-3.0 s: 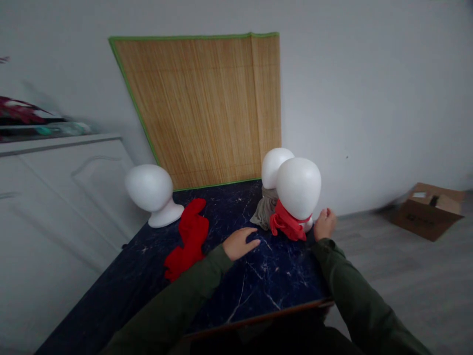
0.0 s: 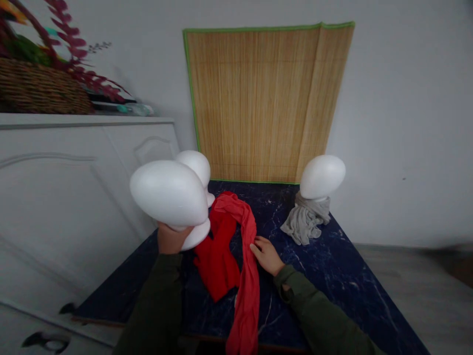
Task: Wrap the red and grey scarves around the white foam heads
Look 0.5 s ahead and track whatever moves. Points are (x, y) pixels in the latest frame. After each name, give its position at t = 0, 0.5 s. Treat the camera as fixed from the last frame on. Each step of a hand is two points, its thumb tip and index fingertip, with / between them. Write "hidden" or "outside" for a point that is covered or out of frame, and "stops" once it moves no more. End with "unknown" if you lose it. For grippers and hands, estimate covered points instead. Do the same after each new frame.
coral red scarf: (248, 247) (232, 260)
large white foam head: (172, 197) (161, 197)
left hand: (197, 226)/(170, 215) (187, 223)/(155, 218)
right hand: (251, 246)/(249, 248) (232, 266)/(227, 256)

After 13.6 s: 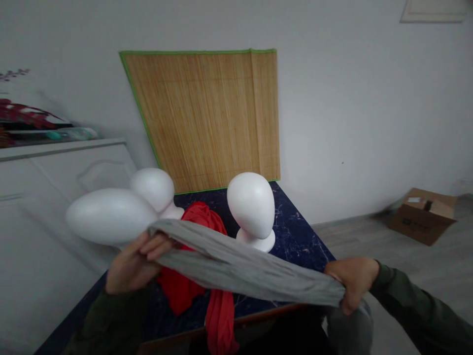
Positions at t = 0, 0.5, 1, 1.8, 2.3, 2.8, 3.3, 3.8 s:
grey scarf: (248, 270) (255, 161) (285, 240) (269, 263) (261, 257) (253, 254) (254, 260) (254, 258)
left hand: (160, 233)/(156, 243) (141, 154)/(146, 148) (195, 215)/(197, 210) (267, 268)/(272, 250) (265, 252)/(264, 237) (236, 255)/(236, 243) (242, 266)/(245, 241) (239, 266)/(243, 241)
right hand: (353, 318)/(345, 306) (294, 166)/(290, 166) (274, 217)/(276, 205) (268, 246)/(264, 242) (258, 271)/(257, 255) (281, 243)/(279, 232) (274, 241)/(271, 234) (271, 229)/(266, 227)

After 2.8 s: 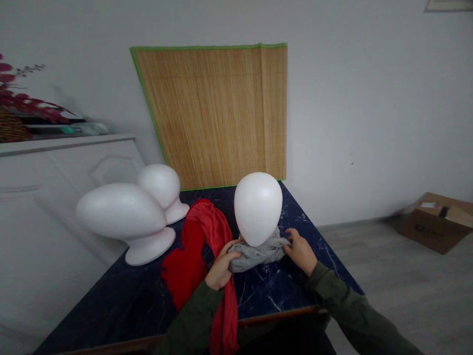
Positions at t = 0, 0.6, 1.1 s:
left hand: (240, 255)/(240, 243) (245, 266)/(249, 241) (243, 266)/(247, 241)
right hand: (286, 245)/(284, 233) (278, 242)/(275, 235) (276, 230)/(271, 227)

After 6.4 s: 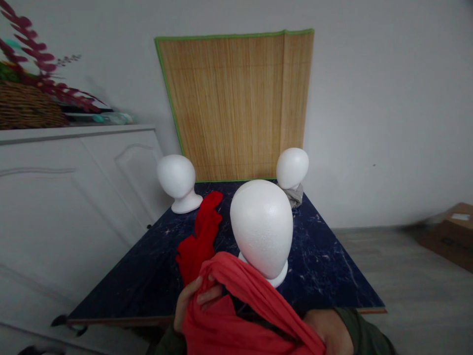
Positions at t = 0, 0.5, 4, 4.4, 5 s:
coral red scarf: (248, 301) (239, 213) (260, 297) (295, 245) (304, 222)
large white foam head: (262, 230) (262, 230) (262, 234) (307, 194) (314, 187)
left hand: (205, 280)/(209, 288) (114, 192)/(137, 179) (242, 286)/(238, 259) (289, 248)/(278, 220) (249, 222)/(243, 211)
right hand: outside (337, 215)/(313, 199) (285, 272)/(282, 254) unknown

